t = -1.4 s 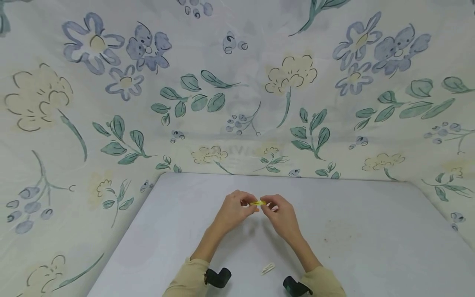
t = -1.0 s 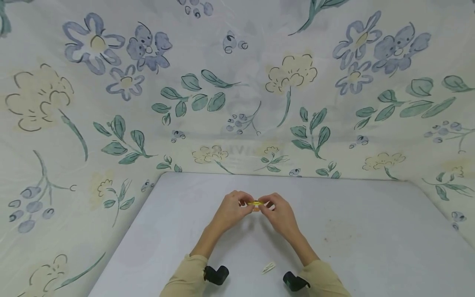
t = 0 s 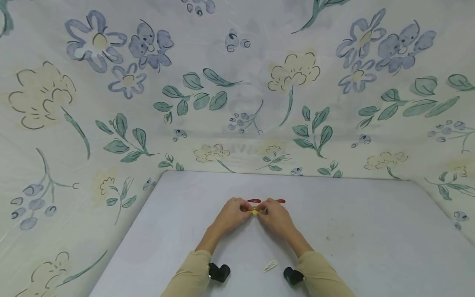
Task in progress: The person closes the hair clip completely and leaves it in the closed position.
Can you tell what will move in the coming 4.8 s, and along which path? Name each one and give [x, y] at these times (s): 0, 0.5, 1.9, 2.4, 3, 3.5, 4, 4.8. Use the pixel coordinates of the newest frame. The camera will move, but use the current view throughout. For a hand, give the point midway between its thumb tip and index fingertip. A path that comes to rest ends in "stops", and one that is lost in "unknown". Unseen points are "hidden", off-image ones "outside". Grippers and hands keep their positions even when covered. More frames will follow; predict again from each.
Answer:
left hand: [240, 212] [238, 214] [239, 216] [243, 226] [251, 249] [254, 265] [256, 267] [255, 260]
right hand: [246, 212] [245, 215] [250, 214] [257, 224] [262, 244] [264, 259] stops

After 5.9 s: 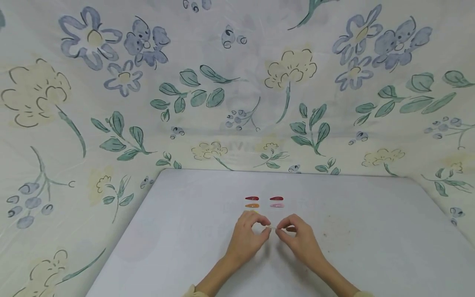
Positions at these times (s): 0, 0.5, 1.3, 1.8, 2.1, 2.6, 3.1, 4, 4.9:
white hair clip: [273, 229] [275, 217] [275, 206] [274, 205] [275, 205] [275, 205] [274, 204] [277, 204] [277, 198]
left hand: [257, 225] [259, 215] [259, 204] [258, 203] [260, 203] [259, 204] [260, 204] [260, 204] [260, 197]
right hand: [266, 228] [267, 215] [267, 203] [267, 203] [268, 203] [266, 204] [266, 204] [266, 202] [266, 197]

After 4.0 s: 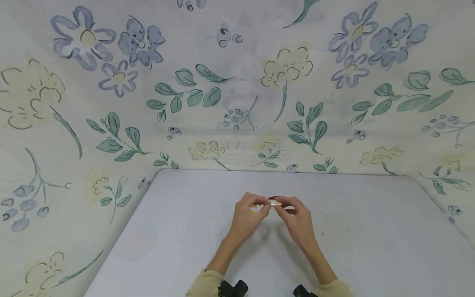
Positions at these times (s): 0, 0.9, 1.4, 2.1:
white hair clip: [274, 203] [275, 197] [278, 207] [277, 212]
right hand: [263, 201] [263, 197] [266, 207] [267, 212]

